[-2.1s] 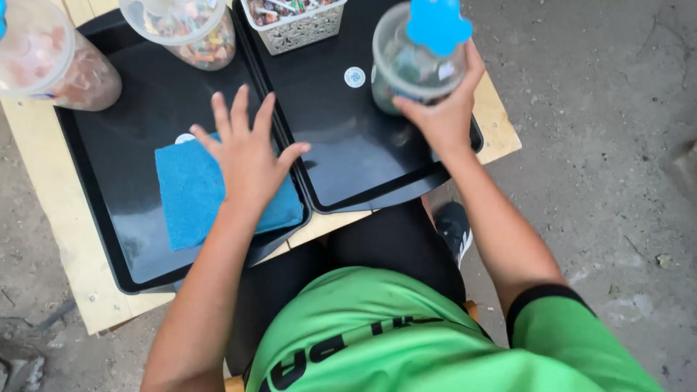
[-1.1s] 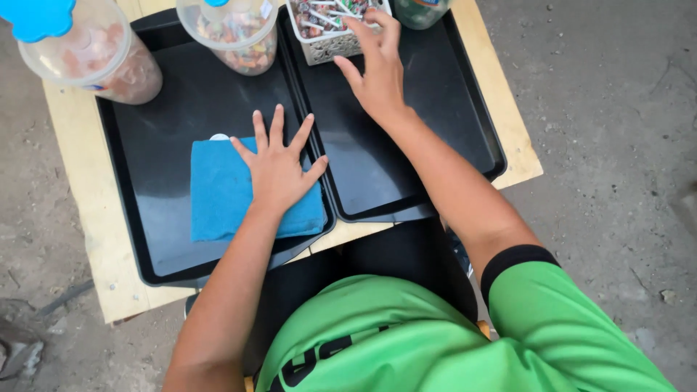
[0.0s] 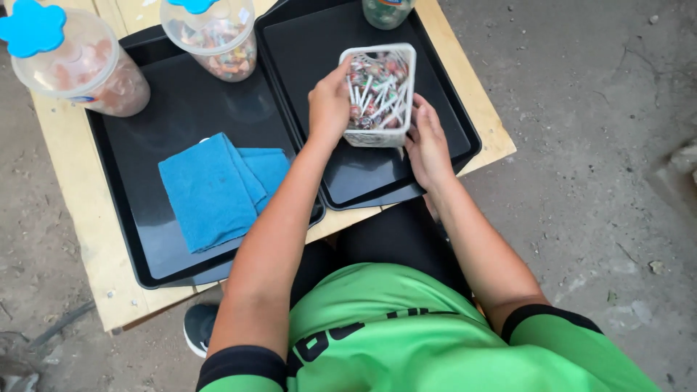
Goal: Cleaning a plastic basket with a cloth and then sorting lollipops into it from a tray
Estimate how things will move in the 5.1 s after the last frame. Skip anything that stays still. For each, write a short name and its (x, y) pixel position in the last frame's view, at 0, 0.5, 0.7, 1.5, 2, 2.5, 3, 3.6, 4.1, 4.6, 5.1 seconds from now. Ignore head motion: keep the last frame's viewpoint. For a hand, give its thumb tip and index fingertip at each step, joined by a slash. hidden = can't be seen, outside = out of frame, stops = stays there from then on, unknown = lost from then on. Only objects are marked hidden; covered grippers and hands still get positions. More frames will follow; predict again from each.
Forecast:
white perforated plastic basket: (378, 95) (346, 81) (325, 72) (387, 48) (341, 62) (350, 67) (362, 52) (349, 94) (355, 59) (315, 77) (377, 76)
blue cloth: (220, 192) (220, 192) (220, 192) (220, 192) (220, 192) (196, 186) (415, 63) (438, 83) (404, 97) (410, 96) (436, 135)
left hand: (340, 84)/(350, 57) (293, 70)/(302, 51) (284, 76)/(286, 55) (368, 130)/(332, 69) (348, 101)/(340, 74) (343, 105)/(341, 89) (370, 150)/(382, 137) (331, 133)/(326, 93) (365, 109)/(365, 97) (265, 103)/(284, 74) (273, 90)/(281, 52)
right hand: (423, 108)/(411, 97) (363, 92)/(355, 73) (343, 75)/(354, 55) (391, 55)/(420, 6) (317, 129)/(312, 117) (209, 200)/(189, 175) (373, 113)/(413, 46) (437, 76)/(445, 40) (410, 98)/(436, 66) (420, 104)/(420, 81) (366, 117)/(384, 77)

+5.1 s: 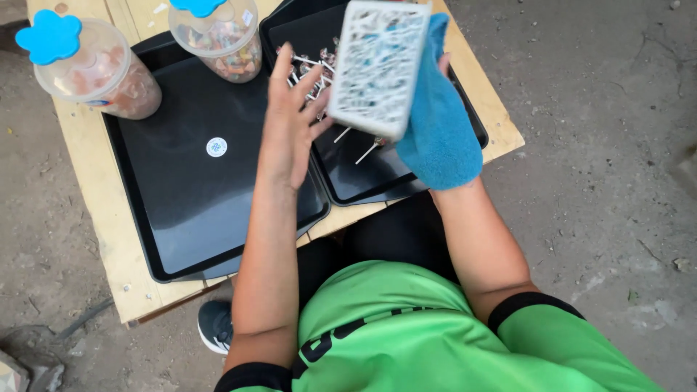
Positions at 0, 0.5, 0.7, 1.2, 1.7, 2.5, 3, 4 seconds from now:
white perforated plastic basket: (377, 68) (357, 79) (379, 72) (372, 72) (337, 82) (298, 81) (230, 83) (433, 118)
blue cloth: (438, 125) (400, 162) (373, 130) (389, 140) (411, 83) (358, 143) (251, 197) (231, 187)
left hand: (275, 84)/(284, 49) (322, 98)/(326, 75) (341, 102)/(340, 72) (375, 118)/(310, 57) (340, 98)/(293, 69) (279, 81)/(222, 60) (169, 101)/(185, 54) (375, 106)/(371, 102)
right hand: (367, 109)/(384, 69) (382, 144)/(350, 140) (370, 94)/(345, 76) (341, 112)/(336, 84) (355, 131)/(355, 131) (340, 167)/(353, 157) (265, 199)/(247, 186) (467, 96)/(449, 90)

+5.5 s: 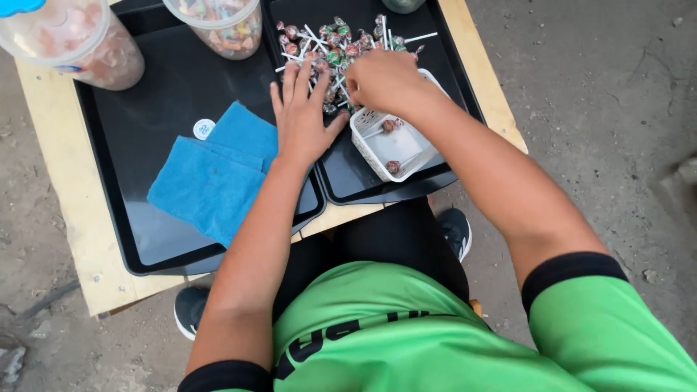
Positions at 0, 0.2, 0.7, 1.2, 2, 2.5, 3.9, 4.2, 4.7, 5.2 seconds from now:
red wrapped lollipop: hidden hidden hidden (423, 136) (409, 149) hidden hidden hidden hidden hidden
left hand: (346, 113)/(329, 71) (336, 105)/(322, 65) (329, 96)/(325, 71) (329, 101)/(330, 79) (328, 92)/(309, 71) (307, 98)/(300, 60) (305, 98)/(302, 73) (313, 93)/(306, 74) (295, 94)/(300, 69) (291, 98)/(299, 73)
right hand: (356, 94)/(357, 100) (347, 119)/(351, 84) (348, 102)/(347, 86) (430, 139)/(418, 130) (406, 113)/(400, 116) (330, 77)/(302, 67) (361, 105)/(365, 90) (410, 118)/(409, 121) (317, 94)/(316, 83) (407, 124)/(402, 99)

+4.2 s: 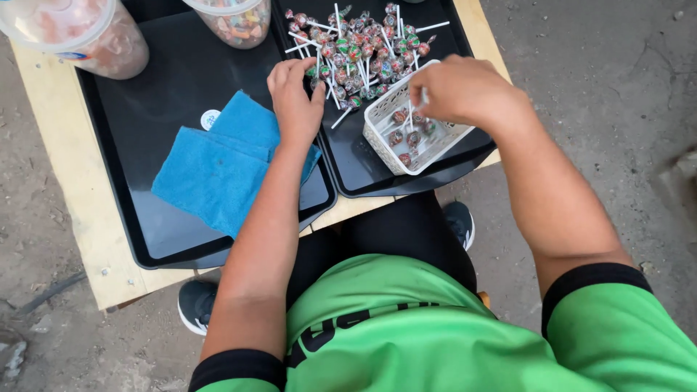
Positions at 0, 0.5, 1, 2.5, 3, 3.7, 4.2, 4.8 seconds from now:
white perforated plastic basket: (416, 124) (416, 124) (416, 124) (433, 116) (453, 113) stops
green wrapped lollipop: hidden hidden (411, 97) (401, 123) stops
left hand: (321, 82)/(315, 62) (303, 83)/(309, 57) (299, 87)/(308, 61) (339, 88)/(334, 88) (391, 101)/(396, 97) (335, 109)/(329, 97) (360, 66)/(372, 65) (344, 70)/(346, 73)
right hand: (423, 108)/(421, 110) (324, 83)/(323, 72) (422, 113)/(417, 88) (449, 124)/(456, 101) (461, 116)/(457, 110) (462, 117)/(457, 115) (464, 120)/(457, 117) (465, 122)/(458, 119)

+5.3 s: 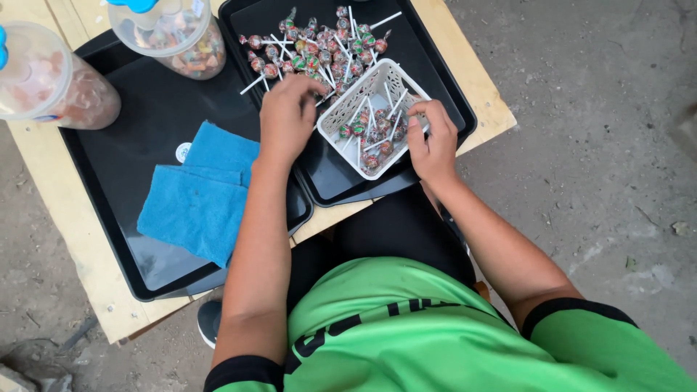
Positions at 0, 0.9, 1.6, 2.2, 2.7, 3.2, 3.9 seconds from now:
left hand: (304, 101)/(324, 93) (305, 82)/(314, 77) (296, 96)/(301, 84) (387, 116)/(394, 119) (366, 131)/(370, 130) (373, 93)/(370, 103) (352, 116)/(348, 109)

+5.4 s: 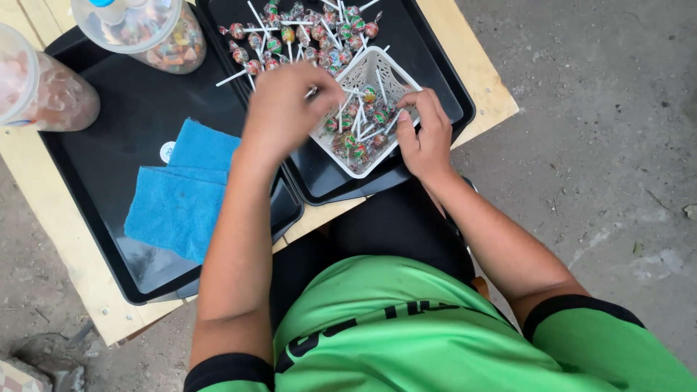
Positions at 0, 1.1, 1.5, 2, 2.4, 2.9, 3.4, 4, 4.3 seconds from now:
left hand: (336, 94)/(343, 98) (231, 45)/(243, 40) (247, 64)/(246, 63) (289, 34)/(283, 35) (251, 54)/(241, 51) (317, 34)/(315, 38) (280, 45)/(252, 27) (315, 45)/(312, 58) (247, 45)/(252, 34)

